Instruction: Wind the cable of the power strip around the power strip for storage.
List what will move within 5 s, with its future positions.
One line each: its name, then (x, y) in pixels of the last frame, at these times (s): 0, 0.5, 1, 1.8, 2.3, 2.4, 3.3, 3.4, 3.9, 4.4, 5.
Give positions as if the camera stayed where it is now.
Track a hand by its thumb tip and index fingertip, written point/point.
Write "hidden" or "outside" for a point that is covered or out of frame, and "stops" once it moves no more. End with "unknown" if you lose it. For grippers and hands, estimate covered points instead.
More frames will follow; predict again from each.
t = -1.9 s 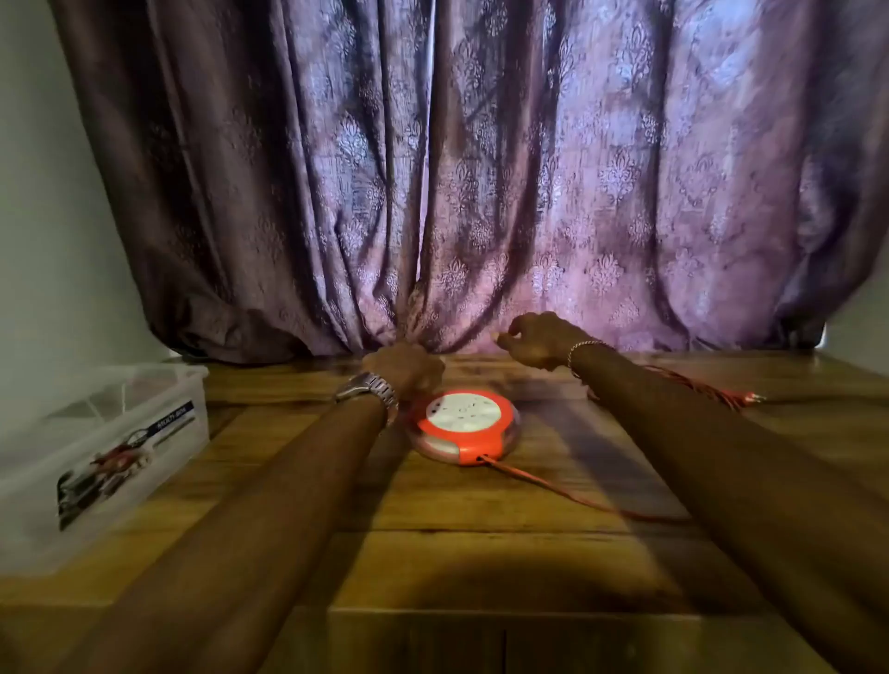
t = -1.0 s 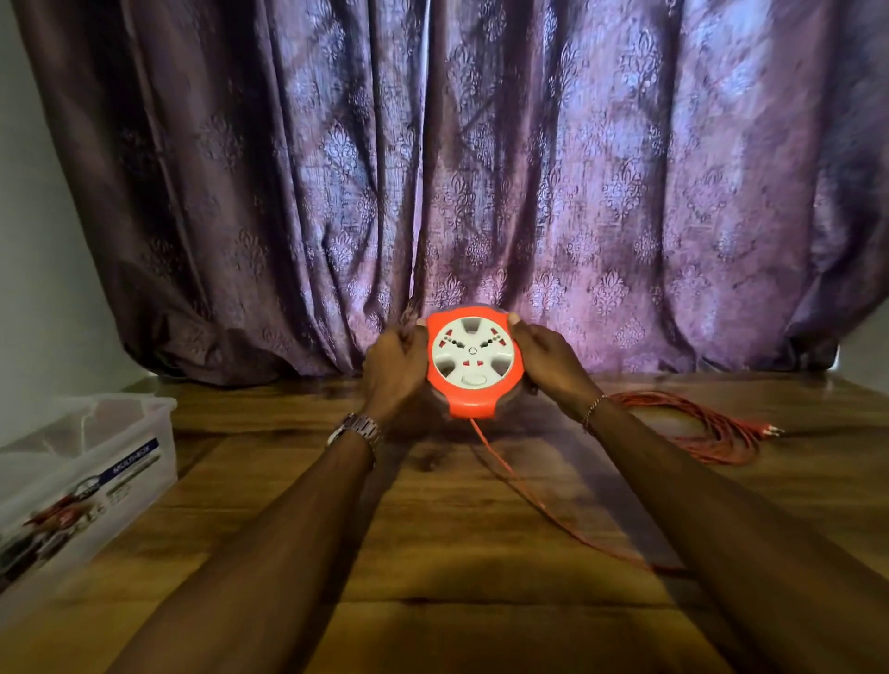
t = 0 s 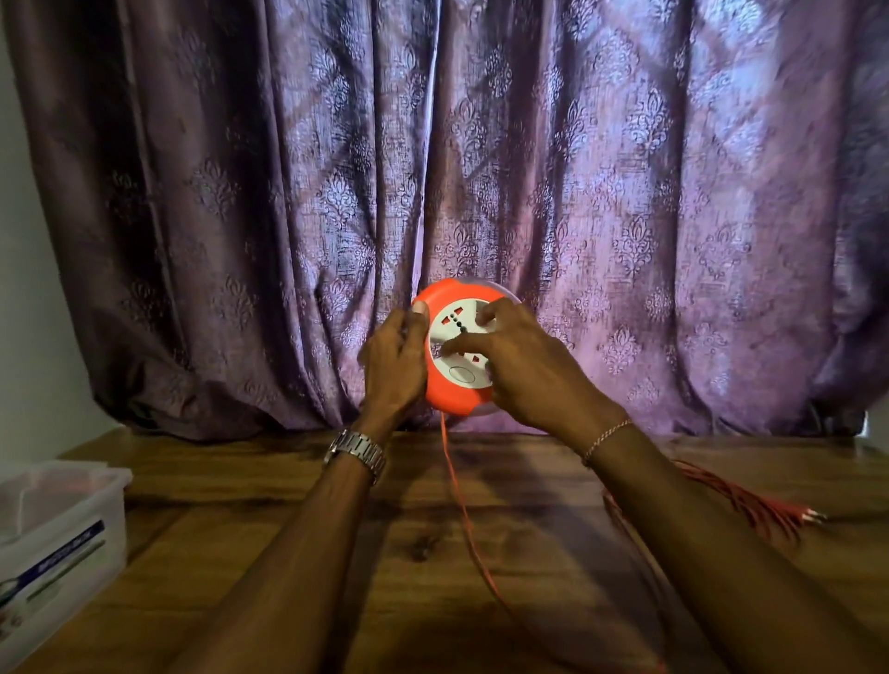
right hand: (488, 377)/(441, 344) (473, 374)/(444, 323) (473, 332)/(490, 323) (446, 358)/(472, 309) (486, 372)/(442, 349) (478, 386)/(437, 352) (488, 360)/(444, 345) (488, 374)/(434, 353) (445, 363)/(462, 307) (489, 397)/(442, 372) (458, 348)/(469, 315)

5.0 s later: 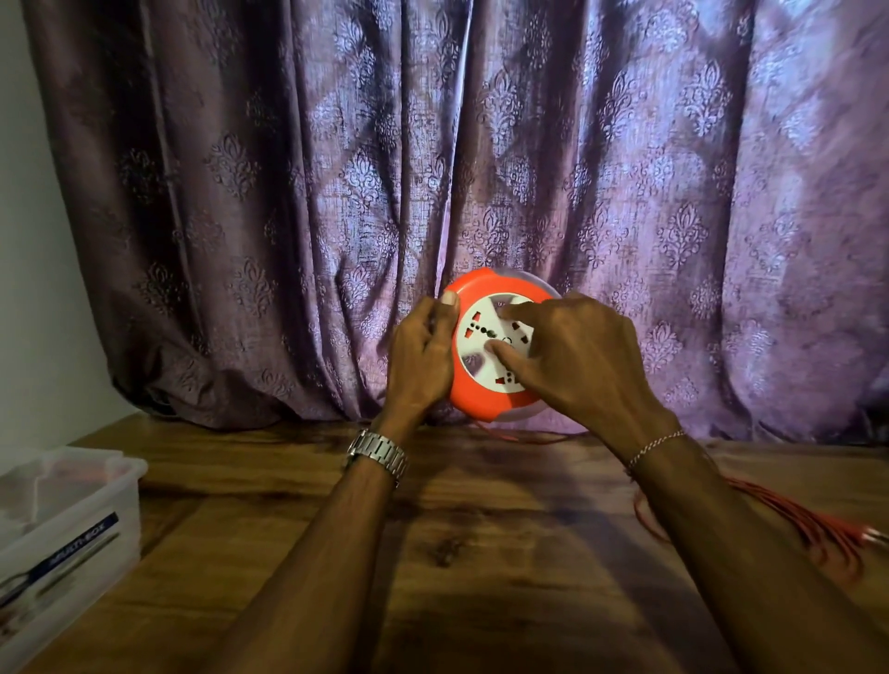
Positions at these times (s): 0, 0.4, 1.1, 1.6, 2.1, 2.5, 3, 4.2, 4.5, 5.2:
right hand: (492, 341)/(504, 305) (516, 398)/(468, 357) (514, 341)/(491, 333) (515, 374)/(474, 327) (525, 355)/(486, 346) (518, 390)/(472, 344) (494, 341)/(500, 303) (522, 347)/(486, 342) (519, 397)/(477, 358) (528, 352)/(493, 343)

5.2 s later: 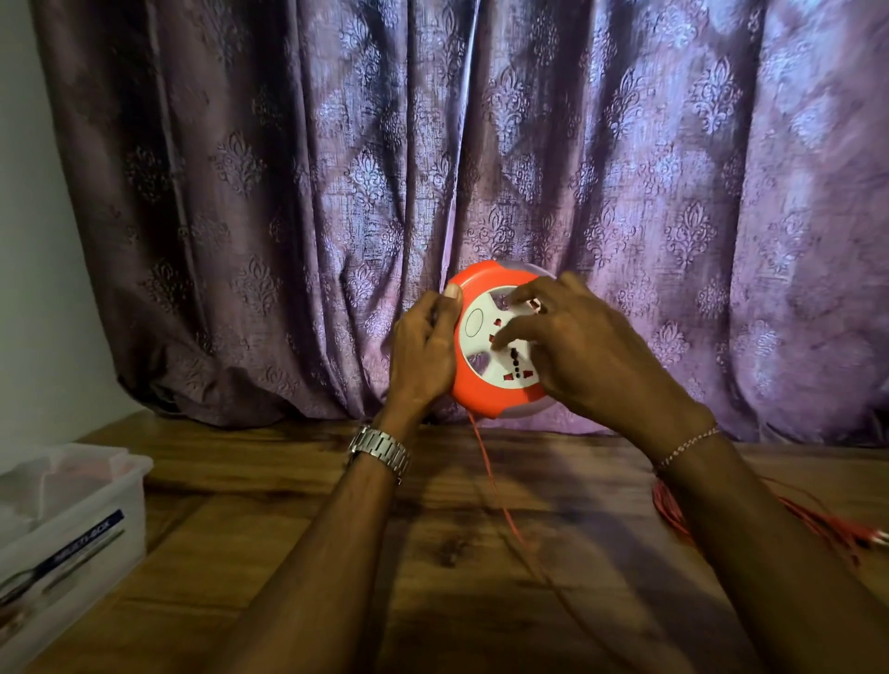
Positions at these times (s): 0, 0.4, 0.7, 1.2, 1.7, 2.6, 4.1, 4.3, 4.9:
right hand: (534, 351)/(499, 342) (522, 387)/(477, 343) (485, 367)/(498, 302) (526, 377)/(484, 356) (497, 359)/(497, 298) (519, 375)/(475, 337) (496, 367)/(495, 314) (520, 362)/(491, 362) (514, 376)/(476, 330)

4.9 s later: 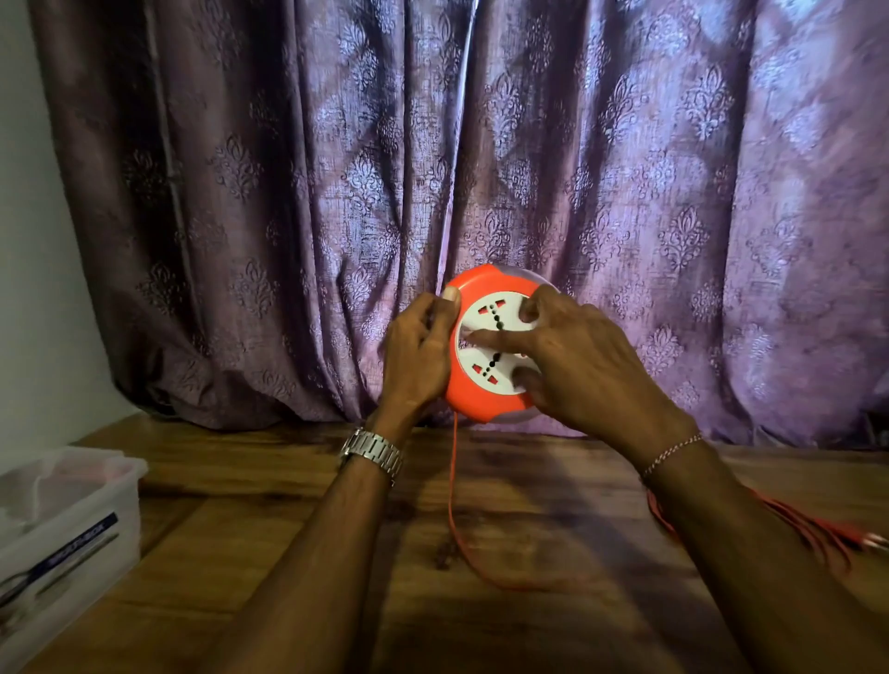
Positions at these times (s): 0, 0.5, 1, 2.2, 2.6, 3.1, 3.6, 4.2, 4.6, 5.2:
right hand: (509, 379)/(472, 333) (502, 363)/(491, 319) (514, 373)/(483, 367) (521, 370)/(476, 335) (484, 357)/(505, 305) (516, 394)/(475, 366) (482, 356)/(509, 302) (521, 375)/(470, 356) (495, 377)/(487, 313) (521, 380)/(481, 364)

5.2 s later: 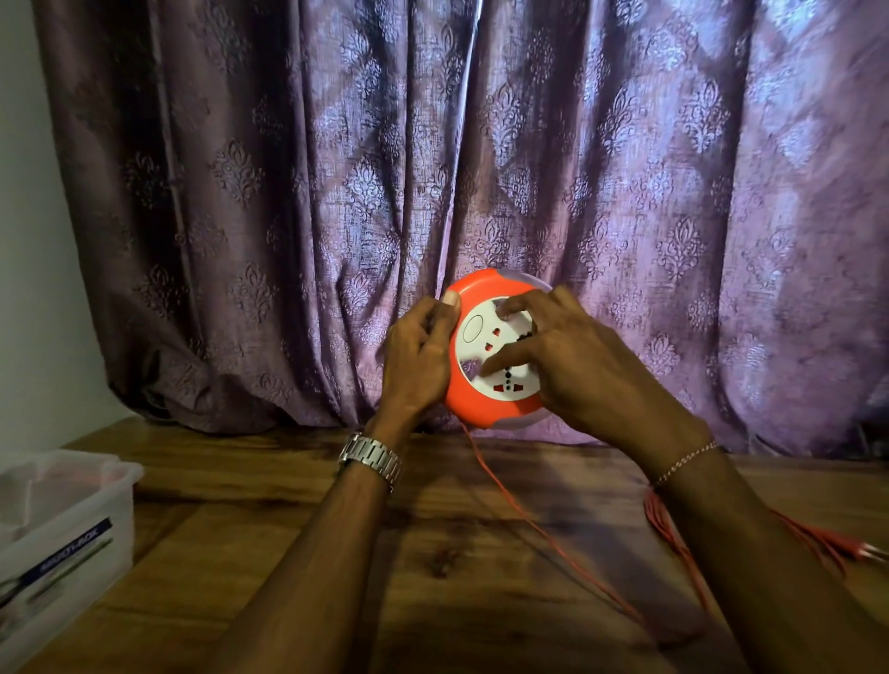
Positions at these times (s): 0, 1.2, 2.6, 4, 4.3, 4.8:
right hand: (521, 388)/(481, 371) (527, 386)/(479, 371) (520, 381)/(476, 340) (481, 361)/(510, 310) (521, 348)/(500, 332) (523, 375)/(473, 351)

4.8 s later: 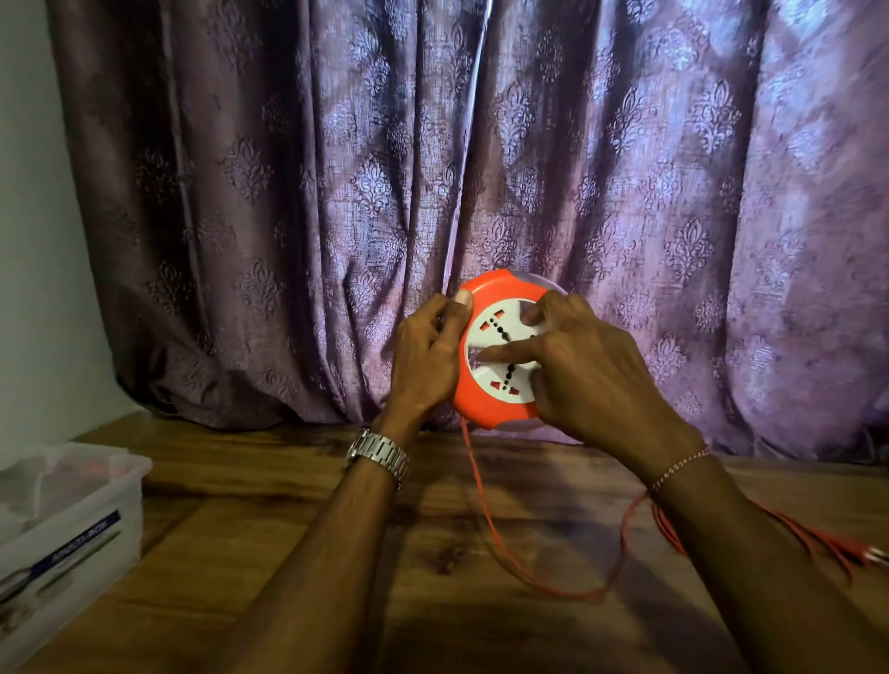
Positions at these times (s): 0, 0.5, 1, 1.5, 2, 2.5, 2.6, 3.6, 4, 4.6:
right hand: (531, 374)/(480, 349) (492, 357)/(511, 315) (520, 391)/(481, 362) (492, 360)/(511, 300) (531, 382)/(481, 363) (537, 372)/(482, 352) (536, 376)/(486, 348) (527, 363)/(481, 351) (485, 356)/(508, 297) (529, 366)/(483, 355)

